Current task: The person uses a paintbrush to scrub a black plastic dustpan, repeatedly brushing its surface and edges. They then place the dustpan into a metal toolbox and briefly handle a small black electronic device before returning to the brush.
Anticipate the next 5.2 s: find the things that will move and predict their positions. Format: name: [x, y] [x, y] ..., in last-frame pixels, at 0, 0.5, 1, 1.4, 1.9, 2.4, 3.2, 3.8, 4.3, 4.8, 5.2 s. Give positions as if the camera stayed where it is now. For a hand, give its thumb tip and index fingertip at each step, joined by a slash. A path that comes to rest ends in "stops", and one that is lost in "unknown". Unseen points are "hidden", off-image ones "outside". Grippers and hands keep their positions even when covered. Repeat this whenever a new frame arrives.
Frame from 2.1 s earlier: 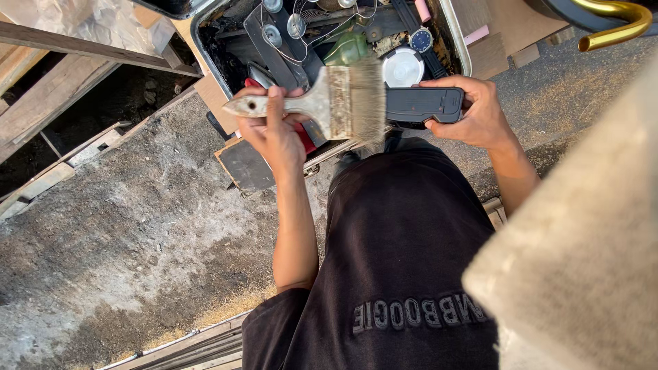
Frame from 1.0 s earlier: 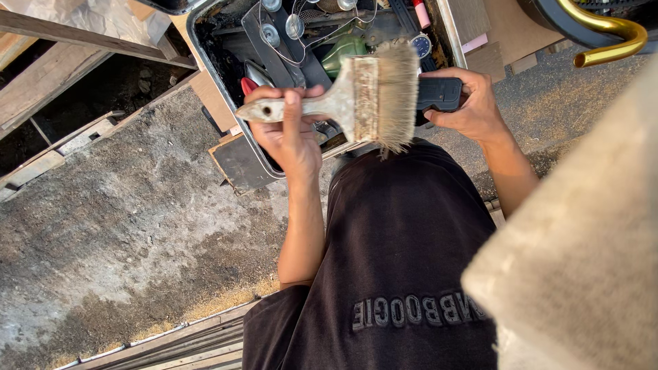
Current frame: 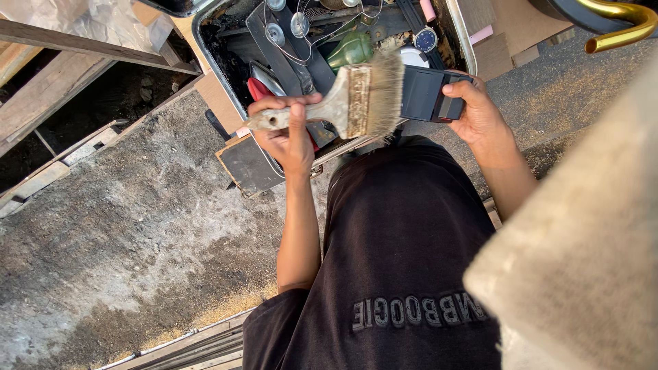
wide paintbrush with worn white handle: [339, 104] [372, 113] [288, 94] [374, 115] [348, 118] [292, 84] [288, 90] [310, 95] [361, 97] [277, 96] [359, 94]
black compact film camera: [424, 95] [392, 74] [409, 87] [394, 76] [416, 85] [406, 78] [402, 77] [397, 99] [429, 103] [396, 95] [394, 97]
left hand: [298, 104]/[281, 103] [327, 113]/[309, 110] [247, 109]/[236, 110] [337, 125]/[321, 114] [303, 127]/[290, 120] [264, 107]/[247, 104] [249, 95]/[237, 95] [266, 84]/[255, 82] [310, 83]/[299, 77] [229, 91]/[223, 94] [305, 77]/[293, 71]
right hand: [448, 88]/[437, 77] [441, 80]/[429, 80] [438, 79]/[433, 80] [429, 75]/[422, 82] [433, 74]/[419, 81] [438, 72]/[422, 77] [435, 71]/[427, 73] [440, 85]/[414, 83] [434, 92]/[409, 80] [408, 104]/[408, 77] [390, 116]/[397, 92]

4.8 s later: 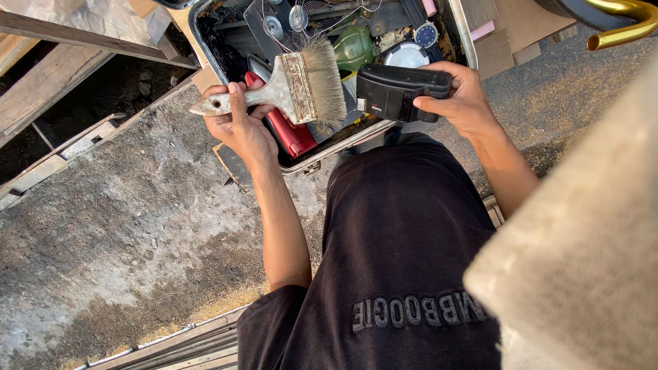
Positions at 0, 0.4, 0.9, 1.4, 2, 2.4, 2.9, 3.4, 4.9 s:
wide paintbrush with worn white handle: [282, 91] [367, 91] [279, 90] [338, 92] [299, 137] [318, 140] [348, 141] [349, 82] [326, 100]
black compact film camera: [402, 92] [401, 95] [399, 98] [415, 95] [392, 91] [381, 87] [408, 90] [460, 73] [435, 73]
left hand: [232, 86]/[226, 88] [311, 72]/[300, 66] [240, 75]/[230, 79] [289, 78]/[278, 73] [288, 66]/[303, 66] [340, 77]/[341, 73] [373, 96]/[359, 68] [348, 97]/[337, 90] [284, 121]/[280, 114]
right hand: [415, 102]/[415, 75] [396, 114]/[404, 90] [409, 116]/[410, 80] [406, 113]/[409, 79] [404, 114]/[407, 79] [404, 118]/[398, 85] [447, 87]/[430, 68] [491, 73]/[482, 58] [471, 70]/[461, 54]

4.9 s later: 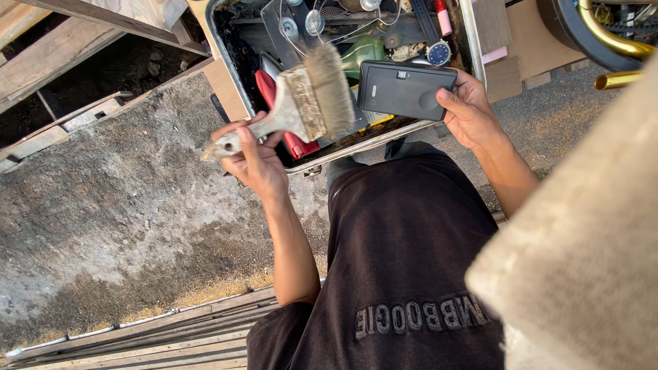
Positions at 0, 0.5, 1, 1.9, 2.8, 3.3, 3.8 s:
wide paintbrush with worn white handle: [290, 110] [286, 101] [306, 103] [329, 90] [318, 77] [305, 67] [282, 68]
black compact film camera: [406, 90] [386, 89] [390, 98] [410, 93] [397, 99] [388, 100] [370, 101]
left hand: [245, 127]/[243, 120] [244, 107]/[242, 100] [256, 99]/[254, 90] [274, 72]/[273, 65] [270, 37]/[273, 36] [255, 33]/[259, 33] [243, 23]/[244, 27]
right hand: [439, 90]/[433, 74] [415, 93]/[408, 80] [401, 105]/[401, 82] [403, 106]/[405, 73] [381, 117]/[391, 84] [377, 120]/[387, 80] [378, 124]/[393, 92]

